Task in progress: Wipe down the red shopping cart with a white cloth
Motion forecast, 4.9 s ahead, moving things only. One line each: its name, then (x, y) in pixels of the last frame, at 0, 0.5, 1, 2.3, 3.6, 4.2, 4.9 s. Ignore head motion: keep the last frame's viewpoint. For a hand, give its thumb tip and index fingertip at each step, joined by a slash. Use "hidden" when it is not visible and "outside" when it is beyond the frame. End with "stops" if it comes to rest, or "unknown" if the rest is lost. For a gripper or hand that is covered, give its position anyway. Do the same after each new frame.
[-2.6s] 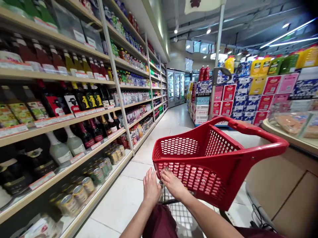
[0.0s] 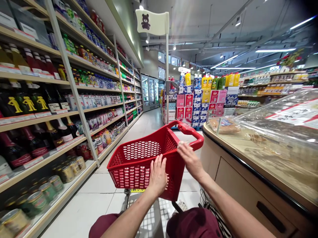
white cloth: (181, 145) (191, 139) (173, 150) (187, 141) (181, 144) (180, 164) (171, 156)
left hand: (162, 173)/(166, 159) (150, 177)/(153, 162) (150, 177)/(152, 163) (146, 179)/(146, 164) (149, 176)/(152, 160) (149, 175)/(152, 160) (146, 177)/(147, 161)
right hand: (188, 152)/(179, 146) (187, 151)/(181, 144) (181, 158)/(171, 152) (186, 151)/(178, 144) (188, 152)/(179, 145) (189, 168)/(181, 160) (176, 166)/(168, 158)

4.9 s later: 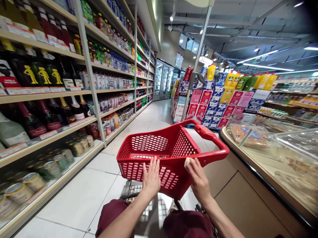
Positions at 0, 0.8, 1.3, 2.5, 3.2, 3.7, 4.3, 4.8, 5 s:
white cloth: (189, 162) (158, 166) (136, 167) (153, 153) (196, 148) (210, 146) (224, 144) (215, 143) (208, 146)
left hand: (156, 176)/(159, 160) (144, 179)/(145, 164) (125, 187)/(128, 169) (131, 173)/(134, 158) (157, 171)/(159, 156) (170, 170)/(170, 154) (177, 171)/(181, 154) (182, 170)/(185, 153) (183, 171)/(188, 155)
right hand: (192, 173)/(186, 165) (159, 178)/(153, 171) (138, 180)/(131, 175) (150, 161)/(146, 156) (194, 159)/(186, 149) (215, 158)/(206, 148) (220, 157)/(214, 145) (218, 156)/(210, 145) (215, 158)/(207, 147)

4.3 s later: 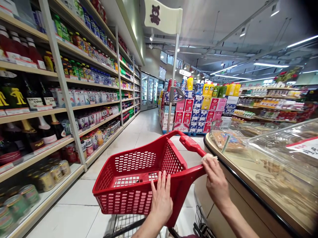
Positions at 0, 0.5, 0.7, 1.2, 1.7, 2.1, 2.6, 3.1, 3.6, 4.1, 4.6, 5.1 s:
red shopping cart: (147, 177) (150, 175) (151, 175) (150, 178) (150, 179) (152, 181) (153, 183) (153, 180) (155, 183) (158, 183) stops
white cloth: (209, 159) (201, 159) (195, 163) (202, 161) (174, 173) (173, 171) (166, 176) (146, 181) (119, 195) (119, 195) (113, 194) (115, 192)
left hand: (166, 196)/(170, 175) (173, 194)/(173, 173) (173, 196)/(176, 175) (170, 201)/(173, 178) (160, 202)/(161, 181) (148, 205)/(149, 184) (134, 213)/(138, 189) (144, 204)/(144, 184) (122, 194)/(123, 184) (118, 195)/(123, 183) (112, 198)/(118, 186) (112, 199)/(117, 188)
right hand: (208, 175)/(200, 163) (205, 174)/(196, 163) (203, 176)/(193, 165) (202, 179)/(192, 166) (184, 186)/(172, 177) (179, 186)/(168, 175) (170, 192)/(159, 181) (146, 200)/(144, 184) (165, 191)/(160, 179) (162, 194)/(156, 186) stops

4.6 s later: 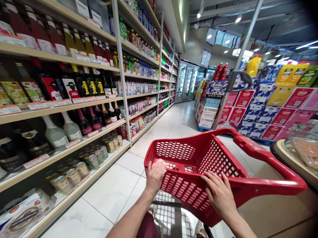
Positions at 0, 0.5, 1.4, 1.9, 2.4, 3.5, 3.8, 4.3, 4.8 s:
white cloth: (160, 167) (162, 167) (159, 164) (161, 163) (169, 164) (183, 169) (173, 165) (176, 166) (169, 164)
left hand: (160, 170)/(164, 163) (160, 171)/(164, 164) (153, 169)/(157, 160) (159, 168)/(165, 159) (163, 169)/(169, 160) (171, 171)/(179, 164) (165, 170)/(173, 161) (170, 170)/(177, 162) (168, 170)/(173, 160)
right hand: (208, 186)/(203, 177) (207, 186)/(201, 178) (211, 184)/(203, 177) (221, 182)/(214, 173) (217, 185)/(209, 175) (218, 186)/(209, 175) (220, 185)/(212, 174) (220, 187)/(212, 176) (220, 189)/(213, 177)

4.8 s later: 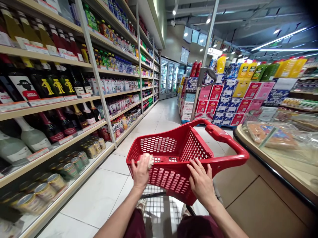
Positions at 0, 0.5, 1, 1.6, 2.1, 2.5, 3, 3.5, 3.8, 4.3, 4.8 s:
red shopping cart: (177, 160) (177, 160) (176, 160) (176, 160) (173, 159) (170, 158) (167, 156) (170, 158) stops
white cloth: (148, 161) (168, 163) (164, 160) (190, 159) (200, 157) (216, 154) (233, 150) (215, 156) (227, 154) (219, 154) (234, 153)
left hand: (147, 166)/(152, 156) (160, 168)/(166, 159) (159, 173)/(161, 160) (156, 175)/(158, 160) (166, 177)/(168, 162) (171, 176)/(171, 161) (172, 175)/(173, 160) (171, 176)/(173, 161) stops
right hand: (191, 174)/(185, 165) (186, 174)/(179, 166) (163, 170)/(161, 161) (191, 167)/(184, 160) (209, 168)/(199, 158) (228, 164)/(217, 153) (234, 157)/(224, 147) (223, 163)/(215, 152) (228, 162)/(223, 151) (225, 163)/(218, 152) (232, 163)/(227, 152)

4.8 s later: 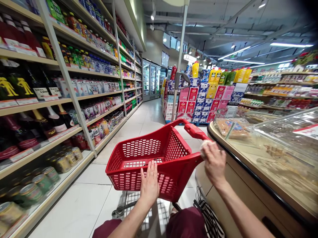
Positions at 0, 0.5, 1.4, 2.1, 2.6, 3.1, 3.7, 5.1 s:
red shopping cart: (154, 161) (156, 159) (156, 155) (158, 155) (164, 153) stops
white cloth: (206, 147) (185, 153) (167, 152) (164, 162) (174, 175) (168, 170) (164, 171) (164, 172)
left hand: (155, 179)/(156, 164) (154, 180)/(156, 164) (146, 177)/(144, 163) (146, 194)/(141, 174) (152, 190)/(151, 172) (155, 192)/(156, 172) (150, 192)/(149, 171) (151, 190)/(153, 172)
right hand: (204, 156)/(200, 147) (194, 160)/(187, 153) (172, 158)/(165, 151) (166, 168)/(161, 161) (180, 184)/(173, 175) (172, 180)/(168, 171) (169, 180)/(163, 171) (171, 185)/(164, 177)

